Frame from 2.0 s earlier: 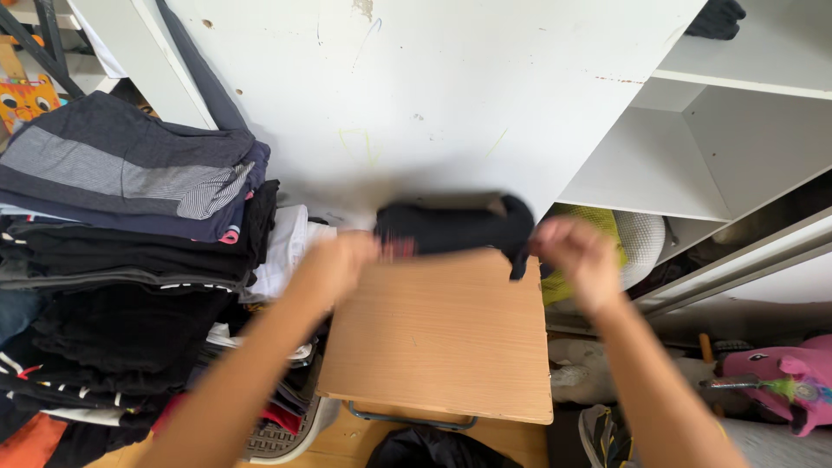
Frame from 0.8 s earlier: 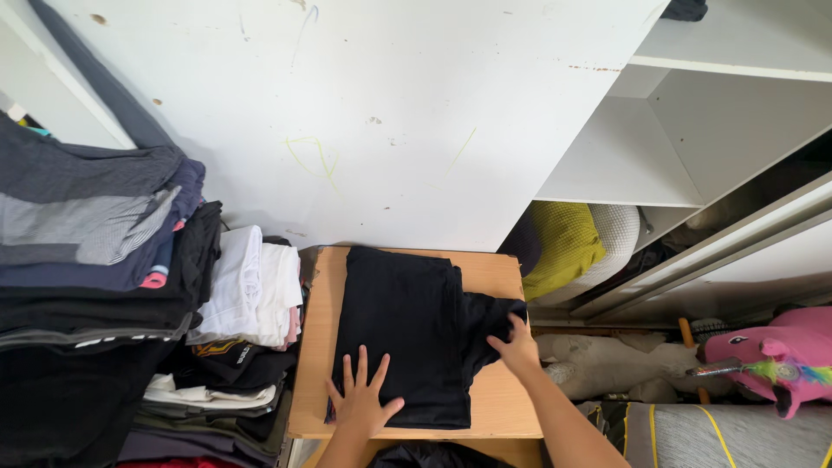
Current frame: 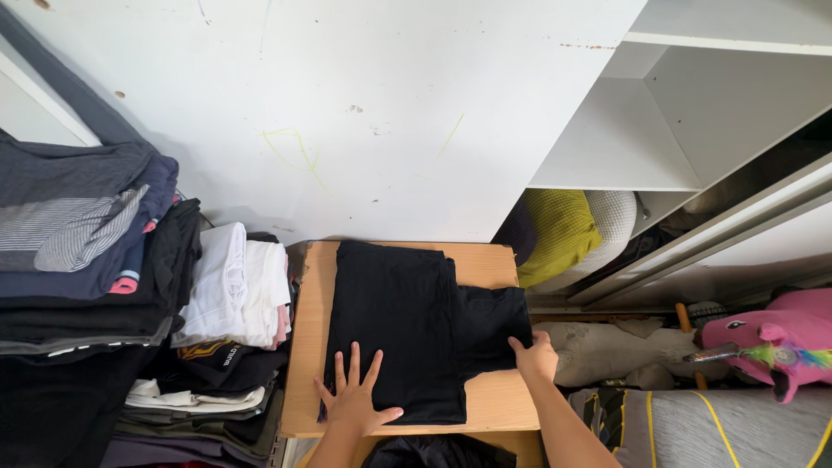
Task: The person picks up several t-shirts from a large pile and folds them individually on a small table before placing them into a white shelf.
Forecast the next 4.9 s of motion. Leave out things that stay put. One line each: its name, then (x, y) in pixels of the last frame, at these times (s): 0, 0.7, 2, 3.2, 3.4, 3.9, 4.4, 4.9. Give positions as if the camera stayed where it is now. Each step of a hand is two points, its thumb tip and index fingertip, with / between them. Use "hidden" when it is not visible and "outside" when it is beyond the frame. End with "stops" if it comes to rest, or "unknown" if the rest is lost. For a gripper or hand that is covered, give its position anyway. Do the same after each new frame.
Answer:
black t-shirt with red and blue print: (403, 331) (390, 326) (400, 318) (395, 310) (395, 309) (399, 315) (398, 316) (397, 321)
left hand: (400, 419)/(379, 353) (420, 340)/(403, 310) (418, 352)/(406, 308) (456, 274)/(446, 266) (457, 264)/(451, 263) (458, 272)/(460, 262) (433, 291)/(438, 286) (419, 318)/(408, 278)
right hand: (513, 339)/(530, 337) (437, 362)/(435, 345) (529, 291)/(556, 296) (446, 349)/(461, 335) (451, 344)/(464, 336) (492, 337)/(520, 325) (508, 318)/(515, 289) (450, 319)/(447, 297)

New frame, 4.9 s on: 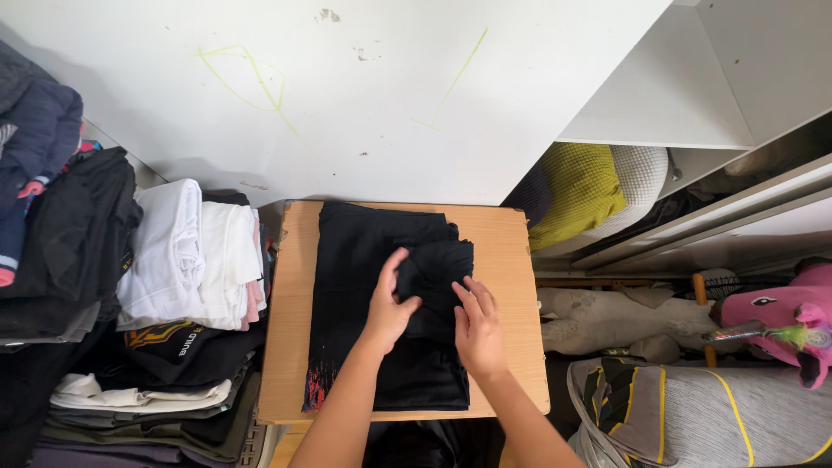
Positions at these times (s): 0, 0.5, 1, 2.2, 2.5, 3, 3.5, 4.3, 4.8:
black t-shirt with red and blue print: (393, 307) (397, 308) (394, 305) (397, 292) (397, 290) (395, 293) (391, 293) (382, 297) (397, 252)
left hand: (418, 303)/(406, 256) (414, 267)/(399, 231) (411, 246)/(406, 240) (404, 226)/(395, 230) (391, 220)/(391, 225) (418, 275)/(397, 275) (407, 276)/(393, 259) (301, 351)/(335, 324) (321, 253)/(332, 264)
right hand: (456, 307)/(454, 281) (414, 357)/(427, 314) (412, 307)/(423, 262) (426, 286)/(440, 247) (415, 311)/(450, 252) (416, 296)/(445, 256) (415, 304)/(427, 271) (460, 364)/(430, 346) (480, 241)/(466, 246)

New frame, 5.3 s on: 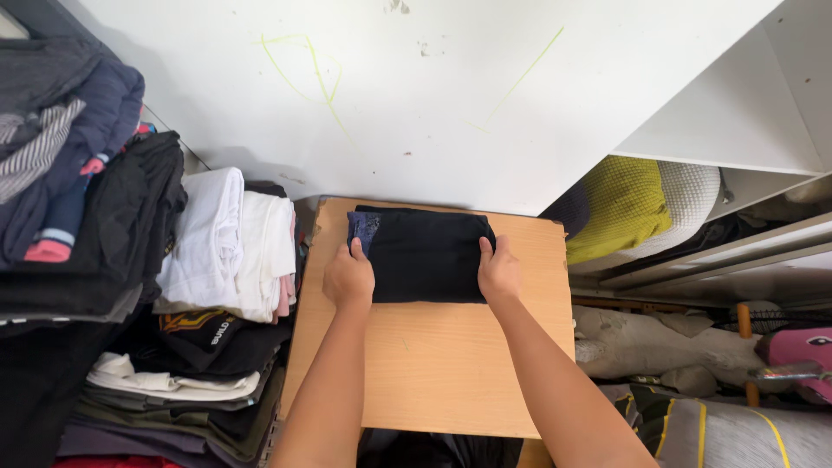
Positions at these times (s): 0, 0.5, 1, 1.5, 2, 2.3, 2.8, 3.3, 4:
black t-shirt with red and blue print: (424, 256) (423, 251) (421, 251) (422, 255) (426, 283) (420, 294) (452, 238) (610, 293) outside
left hand: (355, 239)/(352, 253) (368, 201)/(357, 201) (358, 221)/(347, 228) (420, 250)/(403, 214) (388, 278)/(359, 272) (375, 275)/(362, 275) (331, 189)/(377, 172) (572, 166)/(659, 151) outside
right hand: (482, 236)/(493, 247) (488, 236)/(492, 248) (486, 234)/(494, 243) (479, 242)/(507, 256) (472, 271)/(489, 273) (470, 283)/(488, 288) (564, 277)/(525, 272) (534, 278)/(583, 127) outside

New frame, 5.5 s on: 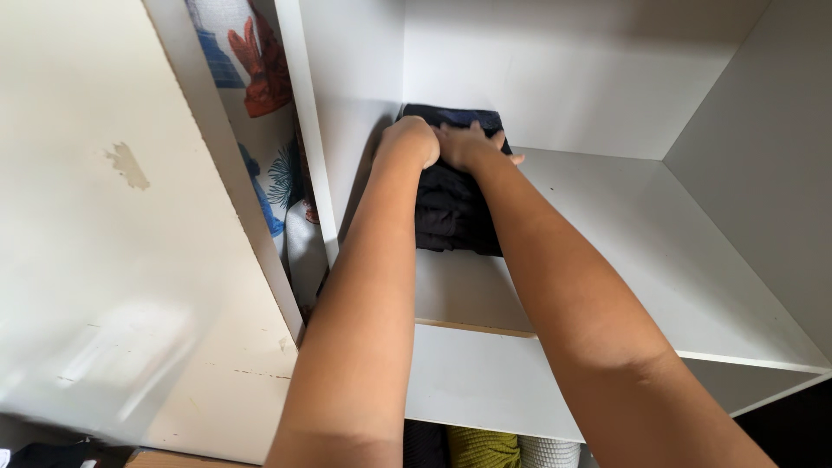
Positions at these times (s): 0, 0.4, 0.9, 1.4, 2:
black t-shirt with red and blue print: (452, 143) (452, 150) (449, 163) (444, 171) (419, 179)
left hand: (427, 146)/(419, 139) (423, 152)/(416, 152) (438, 201)/(436, 189) (486, 228)/(446, 179) (469, 318)/(424, 223)
right hand: (422, 130)/(442, 124) (429, 154)/(432, 145) (437, 165)/(444, 154) (421, 166)/(434, 150) (448, 145)/(442, 142)

